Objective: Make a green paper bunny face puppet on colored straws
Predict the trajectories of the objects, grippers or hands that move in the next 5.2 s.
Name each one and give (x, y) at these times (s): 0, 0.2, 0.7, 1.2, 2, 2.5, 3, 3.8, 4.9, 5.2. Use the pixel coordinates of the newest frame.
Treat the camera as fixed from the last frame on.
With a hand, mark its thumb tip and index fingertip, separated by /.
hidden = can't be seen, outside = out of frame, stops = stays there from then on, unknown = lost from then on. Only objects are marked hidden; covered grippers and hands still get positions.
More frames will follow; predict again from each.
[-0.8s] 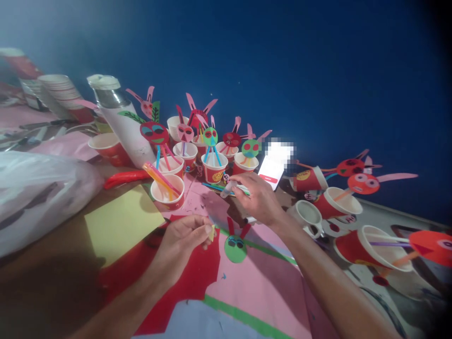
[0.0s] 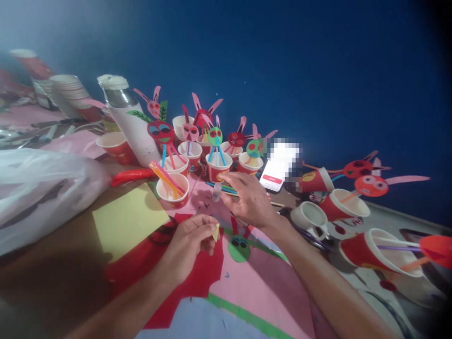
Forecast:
small yellow paper mouth piece: (216, 232) (214, 229) (215, 230) (221, 235) (236, 241) (242, 258) (244, 269) (245, 247) (241, 254) (240, 255)
left hand: (216, 227)/(215, 229) (213, 224)/(212, 225) (217, 224)/(213, 219) (223, 228)/(219, 218) (231, 232)/(241, 253) (237, 253)/(233, 259) (236, 261)/(238, 275) (243, 297)/(244, 282) stops
right hand: (225, 193)/(219, 177) (233, 217)/(227, 216) (226, 234)/(226, 240) (233, 224)/(228, 228) (244, 235)/(244, 242) (251, 259)/(245, 257) (251, 262)/(255, 268) (255, 248)/(258, 258) (248, 253)/(246, 260) (248, 254)/(245, 260)

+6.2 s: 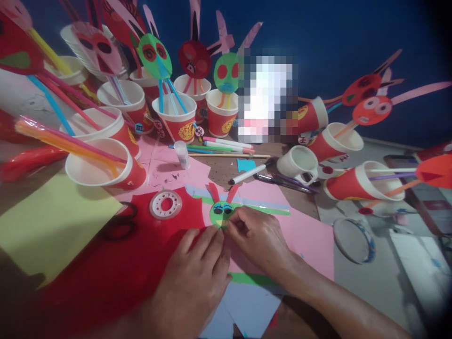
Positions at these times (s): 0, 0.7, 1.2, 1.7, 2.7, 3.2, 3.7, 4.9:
left hand: (230, 268)/(229, 249) (233, 272)/(229, 247) (234, 274)/(231, 247) (234, 271)/(230, 245) (235, 268)/(228, 244) (229, 265)/(227, 237) (227, 260)/(225, 234) (232, 265)/(225, 233)
right hand: (234, 222)/(234, 230) (232, 222)/(233, 229) (233, 222)/(234, 228) (232, 222)/(235, 228) (237, 232)/(227, 226) (237, 231)/(229, 227) (241, 230)/(230, 227) (244, 232)/(229, 226)

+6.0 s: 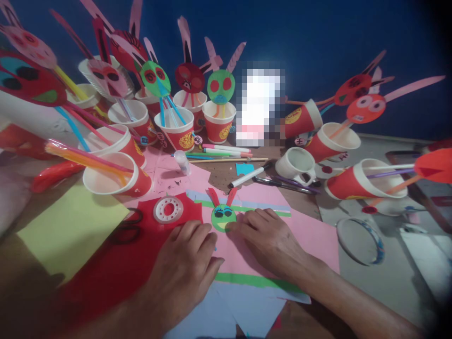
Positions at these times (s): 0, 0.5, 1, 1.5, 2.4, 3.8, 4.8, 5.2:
green paper bunny face with red ears: (223, 218) (223, 218) (222, 217) (222, 219) (235, 232) (233, 229) (240, 232) (240, 230)
small yellow paper mouth piece: (222, 225) (222, 225) (221, 225) (222, 229) (239, 242) (237, 238) (248, 242) (247, 240)
left hand: (218, 251)/(220, 239) (214, 248)/(216, 244) (210, 243)/(215, 242) (204, 225)/(206, 207) (223, 229)/(222, 233) (215, 249)/(213, 234) (216, 250)/(219, 244) (230, 277)/(235, 277)
right hand: (241, 230)/(231, 230) (252, 215)/(241, 217) (236, 221)/(236, 213) (236, 221)/(235, 211) (244, 217)/(241, 214) (249, 227)/(248, 223) (258, 224)/(262, 232) (262, 224)/(260, 229)

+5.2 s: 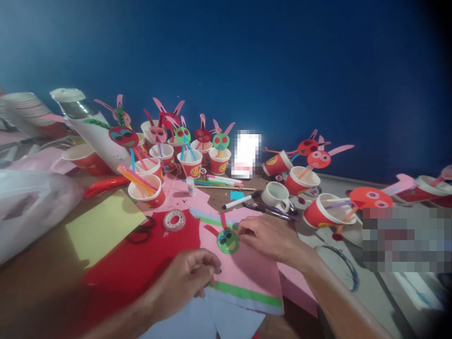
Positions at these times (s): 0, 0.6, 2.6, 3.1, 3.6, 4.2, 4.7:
left hand: (215, 269)/(219, 272) (207, 253)/(211, 258) unknown
right hand: (244, 235)/(243, 240) (227, 250)/(228, 251) (232, 238)/(229, 235) (231, 229)/(229, 234) (233, 225)/(231, 231) (246, 241)/(242, 238) (239, 248)/(237, 259)

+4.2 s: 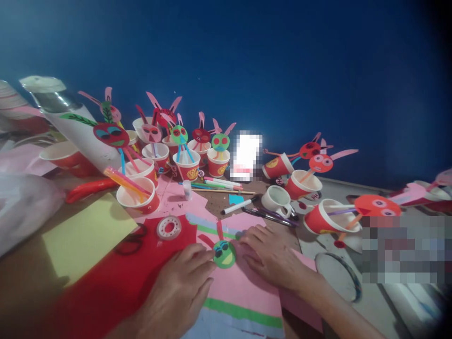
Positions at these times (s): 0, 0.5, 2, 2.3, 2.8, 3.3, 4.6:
green paper bunny face with red ears: (225, 254) (224, 252) (196, 236) (200, 244) (200, 248) (195, 254) (197, 249)
small yellow paper mouth piece: (227, 260) (227, 258) (196, 244) (200, 251) (199, 257) (194, 262) (196, 258)
left hand: (207, 275)/(218, 273) (199, 279)/(217, 266) (187, 229)/(187, 240) (194, 234)/(191, 247) (193, 245)/(198, 253) (192, 248)/(188, 261) (194, 250)/(195, 253)
right hand: (247, 250)/(243, 247) (241, 260)/(238, 271) (207, 238)/(212, 256) (213, 232)/(216, 253) (205, 241)/(212, 254) (207, 245)/(213, 259) (204, 248)/(212, 257)

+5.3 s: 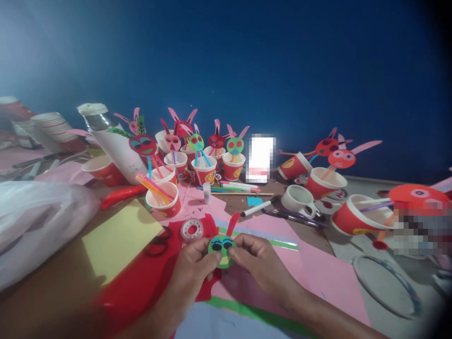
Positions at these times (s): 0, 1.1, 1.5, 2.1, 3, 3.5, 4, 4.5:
green paper bunny face with red ears: (222, 251) (224, 244) (224, 244) (223, 243) (245, 206) (247, 206) (243, 211) (244, 214)
small yellow paper mouth piece: (223, 260) (225, 252) (225, 252) (224, 251) (244, 212) (246, 212) (243, 217) (243, 220)
left hand: (222, 252)/(222, 256) (213, 245)/(212, 250) (213, 245)/(211, 252) (214, 245)/(212, 254) (209, 233)/(209, 246) (222, 247)/(219, 267) unknown
right hand: (229, 249)/(235, 259) (234, 244)/(244, 252) (234, 244)/(244, 252) (234, 240)/(244, 254) (257, 207)/(257, 219) (256, 207)/(259, 218) (253, 212)/(257, 224) (252, 214)/(258, 228)

